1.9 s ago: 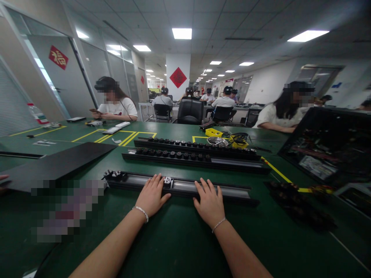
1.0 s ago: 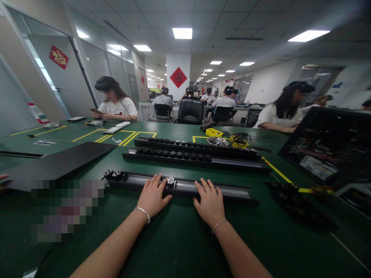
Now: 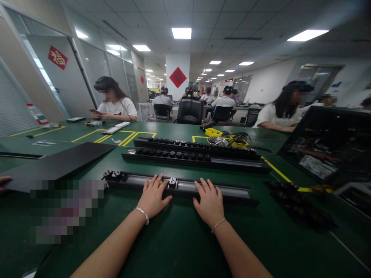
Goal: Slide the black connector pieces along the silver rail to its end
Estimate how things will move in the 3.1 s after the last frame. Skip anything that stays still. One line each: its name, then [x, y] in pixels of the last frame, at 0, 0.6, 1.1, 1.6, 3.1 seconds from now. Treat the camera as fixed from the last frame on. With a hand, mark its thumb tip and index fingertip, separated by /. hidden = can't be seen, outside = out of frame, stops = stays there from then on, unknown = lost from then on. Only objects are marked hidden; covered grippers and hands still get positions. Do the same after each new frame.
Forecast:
black connector piece with metal plate: [173, 183] [175, 184] [174, 183] [178, 184] [181, 185]
left hand: [169, 196]/[168, 181] [170, 197]/[170, 181] [172, 198]/[172, 183] [172, 200]/[175, 183] [172, 201]/[177, 183]
right hand: [196, 198]/[195, 182] [196, 198]/[195, 182] [194, 199]/[190, 185] [191, 201]/[184, 188] [192, 200]/[184, 188]

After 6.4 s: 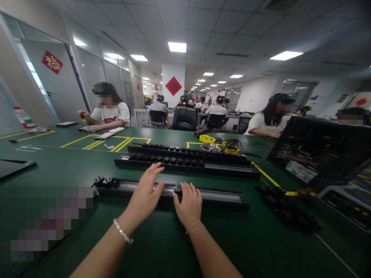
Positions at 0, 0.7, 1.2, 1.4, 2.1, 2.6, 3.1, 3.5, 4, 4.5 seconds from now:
black connector piece with metal plate: [178, 190] [178, 190] [180, 190] [181, 191] [181, 191] [183, 190] [188, 191] [189, 191] [191, 190] [193, 190]
left hand: [163, 184]/[164, 172] [173, 200]/[175, 188] stops
right hand: [177, 193]/[181, 183] [178, 193]/[181, 184] [180, 192]/[182, 185] [181, 193]/[182, 185] [181, 191]/[183, 185] [182, 191]/[184, 185] [187, 191]/[189, 185] [187, 191]/[190, 186] [190, 191]/[192, 187] [191, 191]/[193, 185]

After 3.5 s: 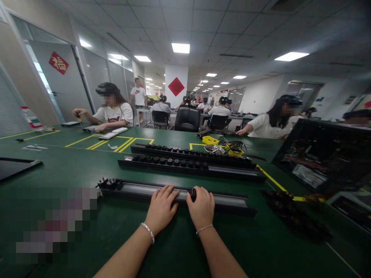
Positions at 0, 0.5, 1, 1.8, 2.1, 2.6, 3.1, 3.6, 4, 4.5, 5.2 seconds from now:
black connector piece with metal plate: [193, 194] [195, 193] [196, 193] [200, 193] [202, 193] [202, 193] [203, 194] [206, 195] [208, 195] [209, 195] [214, 195]
right hand: [191, 194]/[193, 189] [194, 194]/[195, 190] [195, 194]/[197, 188] [199, 195]/[201, 187] [201, 195]/[203, 186] [201, 195]/[204, 186] [202, 196]/[205, 187] [204, 196]/[206, 187] [206, 196]/[208, 188] [208, 197]/[209, 188] [212, 196]/[214, 189]

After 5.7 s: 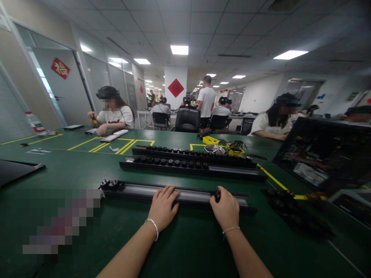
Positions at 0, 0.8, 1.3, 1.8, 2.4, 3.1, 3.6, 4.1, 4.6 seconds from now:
black connector piece with metal plate: [217, 195] [219, 195] [222, 195] [224, 196] [229, 196] [234, 197] [240, 198] [244, 198] [249, 199]
right hand: [216, 197]/[219, 187] [217, 197]/[219, 189] [220, 197]/[222, 189] [223, 198]/[224, 190] [226, 198]/[228, 190] [232, 198]/[234, 191] [237, 198]/[240, 192] [239, 198]/[244, 192] [244, 199]/[248, 194]

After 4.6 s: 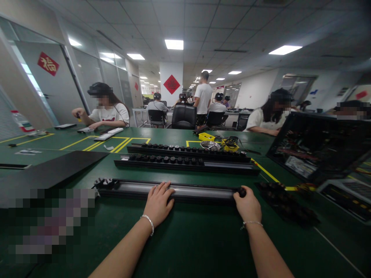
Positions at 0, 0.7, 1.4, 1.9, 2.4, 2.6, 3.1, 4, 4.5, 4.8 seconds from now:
black connector piece with metal plate: [242, 192] [246, 192] [266, 194] [308, 232] [305, 236] stops
black connector piece with metal plate: [114, 185] [114, 185] [114, 185] [114, 185] [114, 185] [114, 185] [116, 185] [121, 186] [123, 186] [124, 186]
right hand: [238, 192]/[242, 188] [241, 192]/[246, 188] [260, 194]/[267, 191] [298, 231]/[302, 229] [255, 207]/[256, 195] [222, 194]/[222, 183] stops

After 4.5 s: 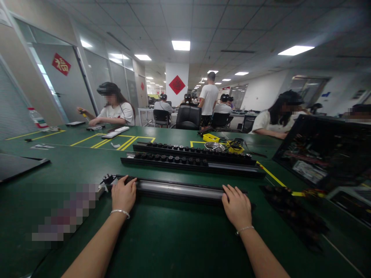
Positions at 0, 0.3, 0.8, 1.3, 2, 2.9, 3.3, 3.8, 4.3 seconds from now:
black connector piece with metal plate: [129, 182] [130, 182] [131, 182] [132, 182] [137, 183] [140, 184] [142, 184] [148, 185] [150, 185]
left hand: [134, 183]/[135, 179] [136, 183]/[137, 179] [136, 183]/[138, 179] [137, 183]/[139, 180] [142, 184]/[143, 180] [146, 185]/[147, 180] [146, 185]/[148, 181] [149, 186]/[150, 177] [151, 188]/[147, 180]

